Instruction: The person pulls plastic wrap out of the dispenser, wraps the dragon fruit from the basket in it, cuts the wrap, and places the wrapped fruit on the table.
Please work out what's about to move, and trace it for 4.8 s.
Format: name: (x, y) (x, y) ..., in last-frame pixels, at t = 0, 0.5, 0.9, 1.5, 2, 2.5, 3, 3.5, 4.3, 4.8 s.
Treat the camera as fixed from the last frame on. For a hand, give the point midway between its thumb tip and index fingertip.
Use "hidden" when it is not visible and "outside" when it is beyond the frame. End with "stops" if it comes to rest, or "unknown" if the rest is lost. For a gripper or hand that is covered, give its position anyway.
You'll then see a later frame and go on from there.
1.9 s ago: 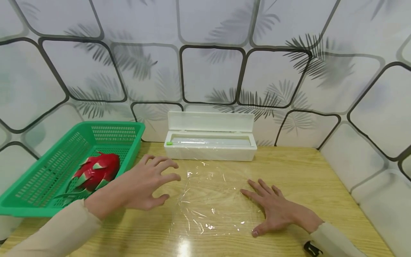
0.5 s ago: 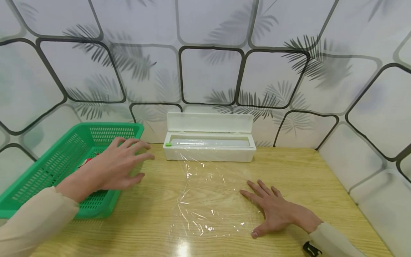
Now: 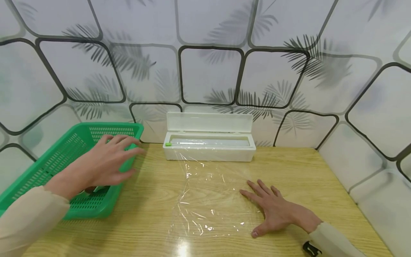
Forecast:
red dragon fruit: (95, 174) (95, 174) (95, 174) (95, 174) (99, 172) (99, 171) (98, 171) (96, 161) (97, 148) (102, 146)
left hand: (140, 161) (130, 157) (115, 155) (115, 174) (114, 174) (110, 163) (111, 170) (111, 163) (113, 157) (118, 154)

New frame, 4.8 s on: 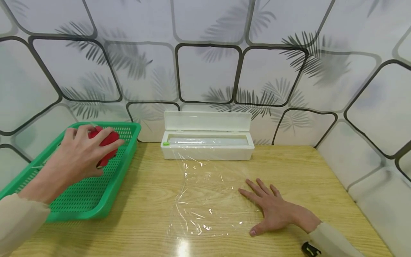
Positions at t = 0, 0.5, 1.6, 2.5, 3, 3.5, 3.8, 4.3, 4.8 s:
red dragon fruit: (96, 147) (102, 147) (117, 147) (136, 153) (153, 161) (167, 165) (174, 167) (183, 168) (196, 172)
left hand: (115, 154) (118, 150) (132, 154) (151, 160) (166, 167) (180, 174) (186, 176) (195, 177) (209, 182)

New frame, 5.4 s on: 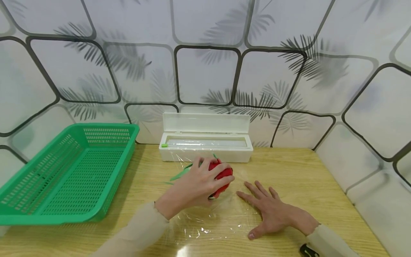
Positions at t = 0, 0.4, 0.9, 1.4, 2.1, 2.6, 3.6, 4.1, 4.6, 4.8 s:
red dragon fruit: (213, 179) (221, 181) (220, 183) (220, 183) (216, 184) stops
clear plastic wrap sheet: (211, 204) (211, 204) (211, 204) (211, 204) (211, 204) (213, 202) (213, 195) (212, 189) (211, 185) (211, 182)
left hand: (225, 187) (234, 191) (233, 193) (233, 193) (189, 226) (178, 233) (182, 211) (174, 218) (172, 216) (171, 213)

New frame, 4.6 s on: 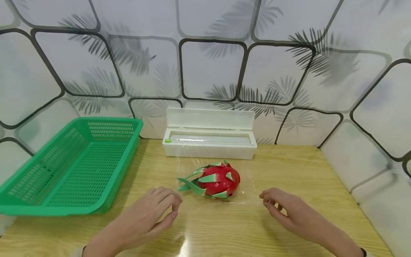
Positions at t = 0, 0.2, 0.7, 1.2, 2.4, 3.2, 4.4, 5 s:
clear plastic wrap sheet: (215, 181) (215, 179) (214, 177) (214, 179) (214, 179) (212, 175) (214, 172) (215, 172)
left hand: (175, 212) (174, 209) (175, 204) (173, 200) (169, 199) (165, 162) (183, 154) (194, 166)
right hand: (263, 205) (263, 197) (261, 191) (259, 198) (267, 203) (259, 170) (254, 162) (255, 158)

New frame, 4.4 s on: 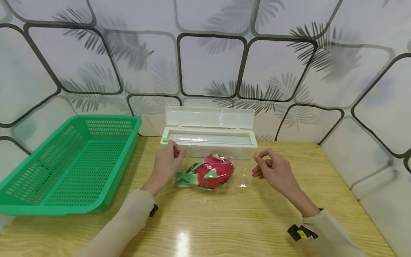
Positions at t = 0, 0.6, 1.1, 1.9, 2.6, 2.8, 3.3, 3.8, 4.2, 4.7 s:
left hand: (183, 152) (194, 164) (199, 149) (220, 152) (215, 150) (213, 149) (209, 147) (221, 169) (219, 171) (205, 173)
right hand: (254, 159) (255, 155) (253, 148) (246, 153) (240, 151) (238, 149) (231, 156) (232, 157) (239, 154) (228, 170)

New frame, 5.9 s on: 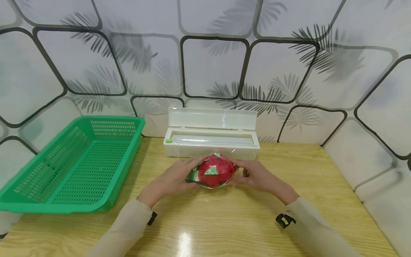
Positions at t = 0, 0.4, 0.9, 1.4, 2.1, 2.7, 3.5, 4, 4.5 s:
small green slide cutter: (169, 141) (169, 141) (169, 141) (169, 141) (169, 140) (172, 140) (174, 140) (177, 141) (179, 141)
left hand: (203, 170) (193, 160) (178, 154) (176, 155) (174, 156) (174, 155) (174, 156) (174, 156) (170, 154)
right hand: (230, 171) (235, 167) (234, 148) (188, 131) (172, 140) (176, 141) (178, 142) (181, 142) (184, 141)

